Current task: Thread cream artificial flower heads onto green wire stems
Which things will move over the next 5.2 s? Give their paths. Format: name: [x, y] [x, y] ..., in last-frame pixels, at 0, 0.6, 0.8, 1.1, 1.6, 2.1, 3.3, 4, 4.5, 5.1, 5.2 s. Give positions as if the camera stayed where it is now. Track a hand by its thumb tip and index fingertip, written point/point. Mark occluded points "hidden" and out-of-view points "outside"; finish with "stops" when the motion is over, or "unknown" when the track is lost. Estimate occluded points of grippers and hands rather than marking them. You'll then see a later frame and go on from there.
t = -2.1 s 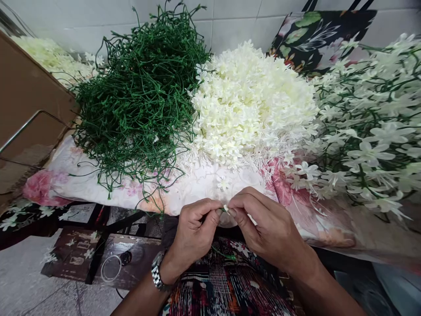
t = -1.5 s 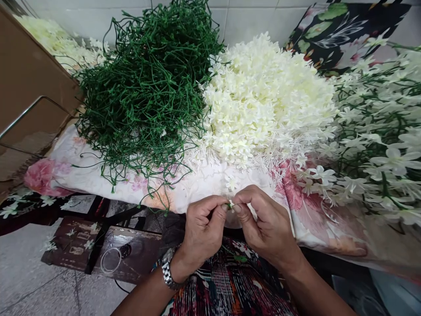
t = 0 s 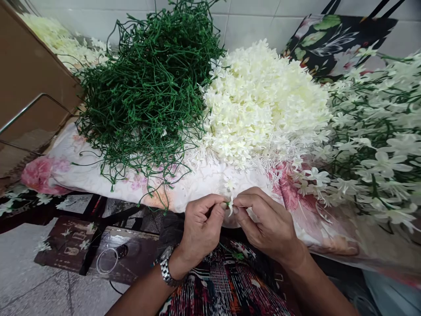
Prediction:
cream flower head: [231, 206] [231, 204] [230, 204] [230, 204] [228, 204] [232, 207] [216, 203] [203, 211] [210, 181] [224, 181] [218, 179]
green wire stem: [226, 205] [227, 204] [227, 204] [226, 204] [226, 205] [227, 208] [210, 224] [223, 212] [222, 177] [219, 182] [213, 181]
left hand: [224, 203]/[230, 215] [223, 203]/[230, 218] [222, 203]/[230, 219] [223, 204]/[229, 221] [221, 204]/[227, 220] [228, 208]/[232, 217] [219, 203]/[215, 205] [228, 212]/[226, 216] [227, 180]/[225, 183] [222, 183]/[231, 183] [227, 181]/[230, 183]
right hand: [238, 204]/[233, 210] [238, 203]/[232, 207] [238, 203]/[232, 207] [238, 203]/[232, 208] [236, 202]/[230, 206] [243, 207]/[233, 210] [251, 216]/[244, 202] [238, 208]/[223, 200] [262, 167]/[256, 176] [246, 181]/[240, 188] [247, 181]/[241, 187]

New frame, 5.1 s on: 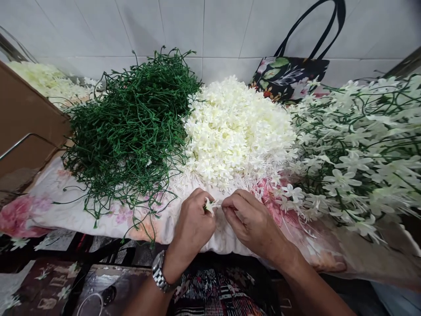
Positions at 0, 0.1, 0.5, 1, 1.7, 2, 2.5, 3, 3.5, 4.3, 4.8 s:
cream flower head: [210, 206] [204, 206] [199, 224] [191, 234] [189, 226] [190, 232] [200, 235] [197, 239] [205, 243] [207, 232] [208, 231]
green wire stem: [205, 208] [198, 208] [201, 216] [197, 222] [199, 218] [201, 224] [208, 227] [216, 229] [218, 231] [201, 237] [201, 234]
cream flower head: [216, 204] [216, 204] [219, 213] [222, 220] [216, 224] [219, 228] [227, 224] [225, 229] [222, 228] [218, 224] [216, 224]
left hand: [208, 209]/[216, 209] [212, 207]/[214, 210] [212, 214]/[217, 220] [212, 222]/[215, 220] [216, 222]/[212, 225] [218, 227]/[214, 229] [213, 226]/[226, 219] [215, 230]/[222, 237] [212, 232]/[222, 243] [209, 230]/[214, 243] [209, 229]/[211, 244]
right hand: [229, 206]/[224, 213] [229, 206]/[225, 213] [229, 210]/[224, 218] [231, 220]/[226, 226] [222, 232]/[220, 218] [222, 232]/[217, 227] [234, 223]/[234, 232] [233, 230]/[229, 237] [231, 230]/[227, 237] [226, 225]/[223, 235] [224, 227]/[219, 233]

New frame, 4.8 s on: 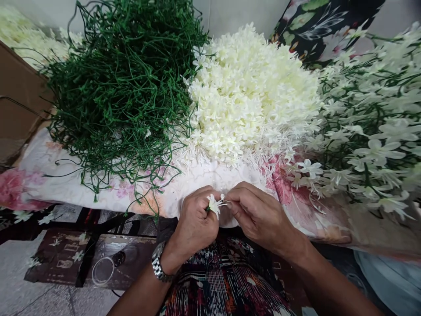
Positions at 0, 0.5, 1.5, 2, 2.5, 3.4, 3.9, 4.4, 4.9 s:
cream flower head: [214, 205] [210, 210] [210, 202] [206, 226] [213, 220] hidden hidden hidden hidden
green wire stem: [207, 209] [204, 214] [204, 207] [220, 211] [221, 205] hidden hidden hidden hidden
cream flower head: [222, 199] [230, 207] [225, 202] [227, 210] [225, 202] hidden hidden hidden hidden
left hand: [215, 204]/[218, 218] [221, 204]/[228, 213] [216, 202]/[223, 210] [216, 212]/[226, 214] [214, 206]/[227, 208] [218, 198]/[229, 181] [214, 199]/[227, 192] [203, 199]/[216, 199] [204, 164]/[215, 160]
right hand: [232, 202]/[227, 207] [242, 209]/[233, 211] [234, 203]/[228, 207] [240, 214]/[235, 217] [235, 202]/[228, 207] outside unknown

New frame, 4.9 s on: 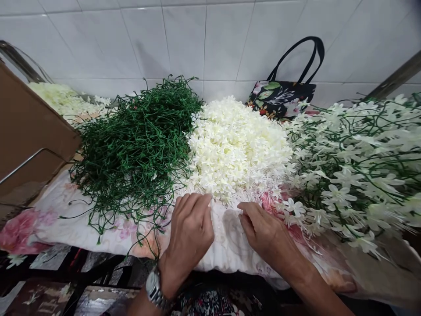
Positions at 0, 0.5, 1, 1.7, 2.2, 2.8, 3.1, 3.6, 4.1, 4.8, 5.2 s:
cream flower head: hidden [200, 196] [218, 225] [231, 237] [225, 235] [229, 237] [233, 241] [227, 240] [230, 246] [230, 239] [229, 241]
left hand: [202, 206]/[212, 202] [202, 190]/[208, 199] [210, 223]/[218, 227] [217, 241]/[232, 244] [222, 235]/[224, 242] [223, 240]/[228, 249] [226, 245]/[234, 252] [224, 238]/[223, 240] [225, 245]/[226, 252] [143, 262]/[150, 260] [156, 252]/[159, 250]
right hand: [247, 214]/[237, 211] [247, 215]/[235, 216] [244, 230]/[240, 226] [247, 241]/[244, 233] [242, 235]/[238, 222] [240, 234]/[234, 217] [241, 236]/[235, 221] [240, 243]/[238, 231] [236, 247]/[230, 241] [236, 244]/[234, 244] [235, 244]/[233, 246]

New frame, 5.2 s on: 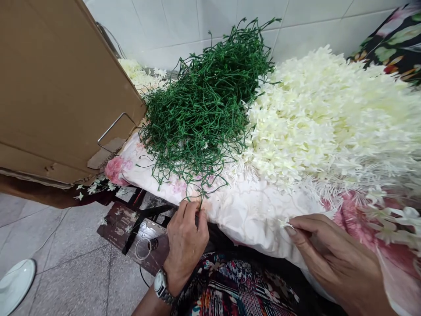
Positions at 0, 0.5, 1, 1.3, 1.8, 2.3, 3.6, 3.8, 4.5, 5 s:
cream flower head: [285, 223] [285, 223] [287, 223] [296, 223] [350, 230] [309, 236] [283, 240] [281, 237] [277, 231] [276, 230]
green wire stem: [196, 198] [185, 215] [243, 192] [279, 193] [324, 207] [299, 233] [277, 241] [275, 238] [272, 233] [271, 231]
left hand: [201, 209]/[203, 208] [178, 226]/[179, 237] [230, 184]/[234, 188] [261, 194]/[266, 203] [304, 211]/[311, 211] [286, 227]/[314, 225] [265, 235]/[276, 248] [265, 234]/[275, 251] [264, 230]/[272, 248] [264, 226]/[272, 244]
right hand: [294, 229]/[291, 230] [294, 229]/[291, 230] [299, 229]/[294, 228] [310, 227]/[304, 229] [364, 236]/[361, 243] [324, 244]/[321, 249] [296, 247]/[290, 253] [294, 245]/[287, 249] [287, 237]/[278, 241] [287, 238]/[277, 233]

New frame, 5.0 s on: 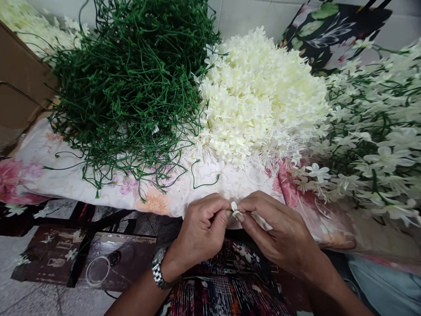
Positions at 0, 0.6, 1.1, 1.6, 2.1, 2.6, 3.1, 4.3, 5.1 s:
cream flower head: [235, 210] [239, 213] [236, 211] [235, 209] [235, 214] [234, 207] [221, 191] [210, 228] [193, 209]
green wire stem: [231, 212] [235, 214] [233, 213] [232, 209] [229, 214] [228, 208] [232, 204] [213, 199] [217, 189]
left hand: [224, 209]/[233, 224] [227, 213]/[237, 227] [227, 209]/[233, 225] [226, 207]/[233, 222] [225, 211]/[235, 218] [223, 205]/[230, 213] [224, 195]/[217, 192] [222, 205]/[228, 199] [219, 185]/[222, 196]
right hand: [244, 214]/[236, 213] [250, 215]/[241, 221] [244, 213]/[237, 217] [243, 209]/[236, 211] [246, 216]/[241, 218] [246, 210]/[241, 211] [245, 212]/[235, 210] [234, 206]/[219, 205] [274, 180]/[264, 188]

